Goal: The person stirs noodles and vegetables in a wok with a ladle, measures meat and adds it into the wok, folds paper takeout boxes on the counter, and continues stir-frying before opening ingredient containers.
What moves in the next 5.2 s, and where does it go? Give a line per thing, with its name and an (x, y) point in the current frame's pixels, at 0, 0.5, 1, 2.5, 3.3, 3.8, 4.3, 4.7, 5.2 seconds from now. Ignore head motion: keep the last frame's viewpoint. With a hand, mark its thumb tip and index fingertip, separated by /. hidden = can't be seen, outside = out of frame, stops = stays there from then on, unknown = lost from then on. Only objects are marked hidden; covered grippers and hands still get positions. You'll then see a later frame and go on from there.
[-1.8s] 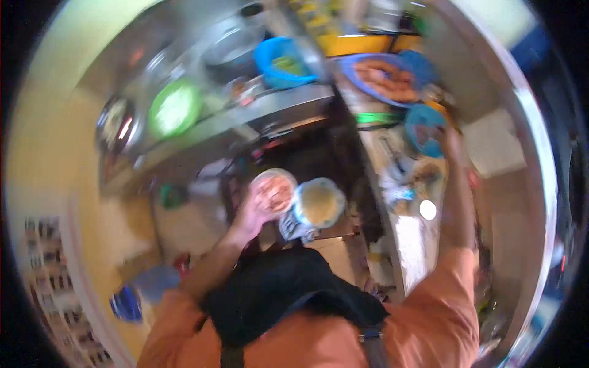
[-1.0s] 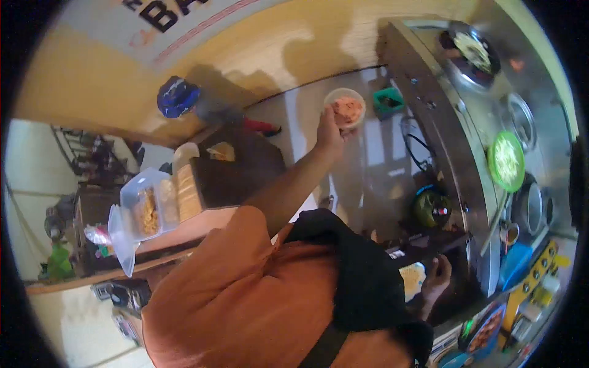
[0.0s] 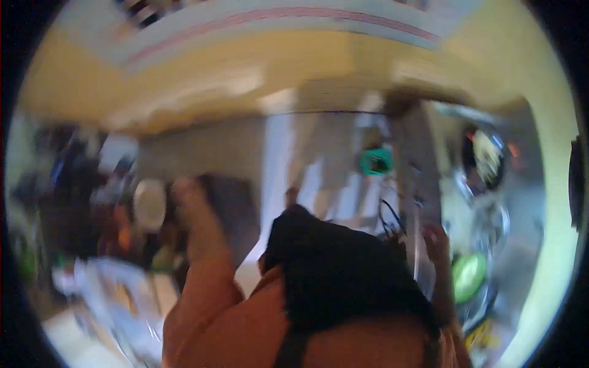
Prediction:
blue plastic bowl: outside outside outside outside outside outside outside (498, 283) (518, 165)
long metal ladle with wooden handle: hidden (487, 176) (498, 183) (497, 187) (488, 191) (482, 193) (482, 193) (486, 187) (494, 142)
left hand: (199, 176)/(189, 175) (194, 177)/(188, 179) (317, 156)/(309, 161) (473, 188)/(468, 190) (463, 190)/(460, 190) (446, 236)/(439, 231) (471, 224)/(462, 215) (486, 201)/(481, 203) (485, 147)/(481, 143)
right hand: (424, 230)/(426, 225) (474, 193)/(480, 196) (492, 208)/(498, 202) (503, 215)/(505, 206) (475, 200)/(476, 202) outside outside (489, 297)/(490, 293) (511, 177)/(523, 167)

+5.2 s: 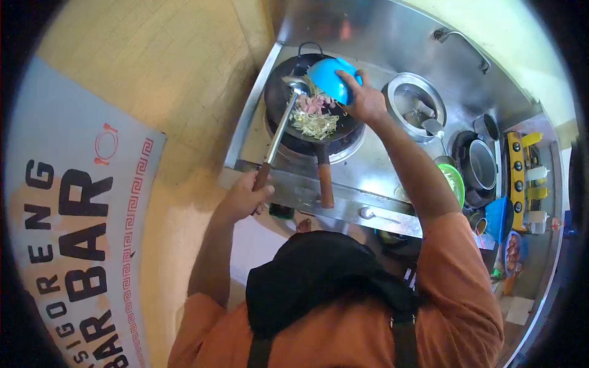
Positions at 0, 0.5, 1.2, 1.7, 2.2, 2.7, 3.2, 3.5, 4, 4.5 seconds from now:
blue plastic bowl: (334, 80) (462, 129) (506, 292) stops
long metal ladle with wooden handle: (280, 132) (312, 140) (379, 170) (369, 176) (382, 211) hidden hidden hidden hidden hidden
small jar with white lid: (482, 327) (482, 327) (482, 327) (482, 327) (482, 327) (482, 327) (482, 327) (486, 320) (489, 314) (489, 314)
left hand: (272, 187)/(269, 177) (309, 179)/(307, 174) (384, 178)/(380, 180) (365, 187)/(364, 194) (384, 222)/(384, 221) (455, 336)/(461, 330) (481, 339)/(492, 334) (485, 325)/(491, 322) (455, 349)/(460, 347) (451, 350)/(455, 346)
right hand: (347, 103)/(341, 70) (442, 146)/(473, 131) (501, 296)/(497, 296) (478, 283)/(479, 278) (427, 354)/(426, 353) (397, 362)/(390, 359) (437, 346)/(434, 350) (442, 332)/(439, 335) (442, 332)/(439, 334) (430, 345)/(430, 345)

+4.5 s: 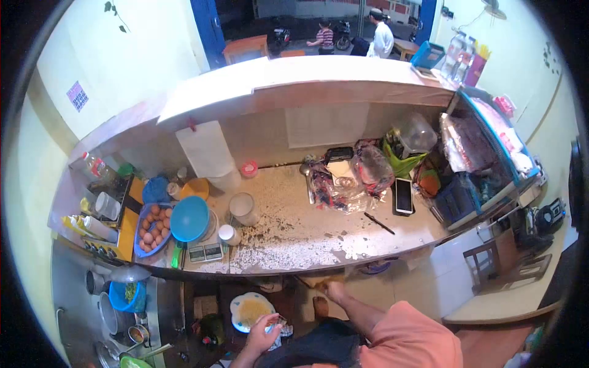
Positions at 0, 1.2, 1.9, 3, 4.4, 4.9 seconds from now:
brown paper takeout box: hidden hidden (300, 288) (334, 220) (349, 216) (349, 216)
brown paper takeout box: hidden hidden hidden hidden (253, 255) (264, 251)
stack of brown paper takeout boxes: (322, 280) (281, 312) (266, 312) (216, 299) (254, 297) (195, 313)
left hand: (280, 325)/(276, 314) (253, 327)/(258, 321) (251, 325)/(246, 314) (194, 321)/(188, 311) (214, 294)/(213, 291) (169, 330)/(169, 326)
right hand: (323, 287)/(324, 283) (280, 354)/(288, 345) (304, 300)/(306, 270) (375, 219)/(376, 225) (294, 264)/(306, 268) (303, 247)/(307, 252)

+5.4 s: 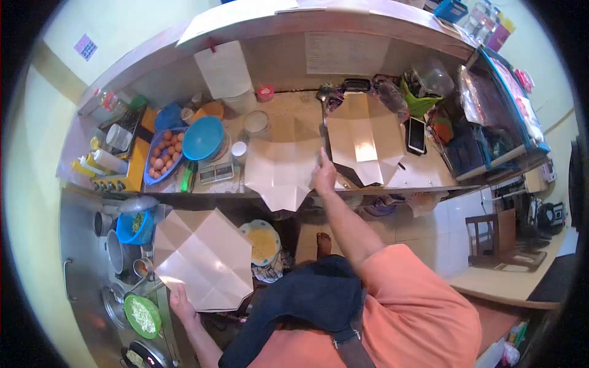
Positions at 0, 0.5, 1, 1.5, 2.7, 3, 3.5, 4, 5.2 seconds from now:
stack of brown paper takeout boxes: (203, 259) (231, 245) (258, 257) (318, 247) (336, 206) hidden hidden hidden hidden
left hand: (180, 284)/(180, 278) (197, 266)/(198, 260) (240, 280)/(237, 273) (299, 265)/(301, 257) (230, 325)/(221, 317) (245, 315)/(216, 307) (242, 364)/(244, 350) outside outside
right hand: (319, 163)/(323, 146) (312, 162)/(318, 145) (286, 248)/(289, 237) (344, 261)/(343, 258) (345, 196)/(349, 189) (351, 199)/(355, 196) (277, 261)/(285, 263) outside outside

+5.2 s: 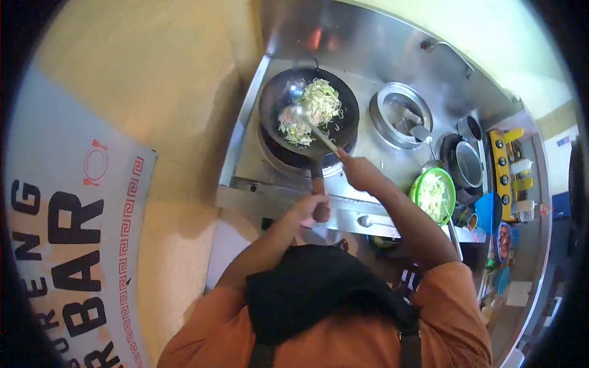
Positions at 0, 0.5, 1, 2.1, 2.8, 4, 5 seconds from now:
long metal ladle with wooden handle: (322, 136) (377, 154) (344, 107) (337, 162) (357, 157) (343, 149) (344, 137)
black wok with wooden handle: (308, 111) (313, 119) (310, 114) (309, 115) (311, 127) (305, 110) (313, 116)
left hand: (328, 192)/(326, 195) (344, 190)/(340, 193) (330, 185)/(328, 190) (328, 193)/(326, 196) (339, 202)/(336, 208) (294, 221)/(300, 227) (328, 185)/(327, 194)
right hand: (348, 163)/(344, 143) (420, 186)/(409, 166) (360, 141)/(357, 128) (369, 195)/(363, 174) (390, 194)/(381, 170) (376, 177)/(369, 158) (369, 173)/(364, 158)

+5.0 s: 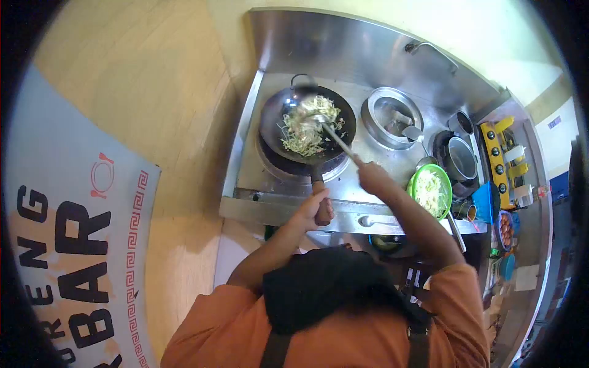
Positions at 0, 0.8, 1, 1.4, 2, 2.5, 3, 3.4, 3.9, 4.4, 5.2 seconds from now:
long metal ladle with wooden handle: (339, 141) (357, 138) (350, 141) (321, 144) (381, 150) (316, 127) (352, 156) (338, 144) (369, 151) (322, 135) (323, 154)
black wok with wooden handle: (308, 123) (305, 122) (305, 122) (308, 122) (306, 127) (305, 121) (309, 134) (305, 124) (302, 126) (295, 124) (295, 124)
left hand: (327, 188)/(326, 196) (323, 192)/(321, 195) (319, 189)/(318, 194) (318, 192)/(317, 197) (329, 194)/(328, 198) (318, 192)/(318, 194) (333, 202)/(331, 207) (326, 196)/(323, 195) (331, 198)/(327, 198) (329, 207)/(349, 190) (314, 189)/(310, 189)
right hand: (364, 173)/(359, 160) (383, 171)/(379, 152) (376, 169)/(373, 153) (353, 170)/(345, 153) (420, 172)/(403, 154) (339, 155)/(336, 140) (394, 187)/(386, 172) (363, 174)/(357, 157) (403, 171)/(391, 156) (353, 161)/(346, 144) (353, 180)/(348, 161)

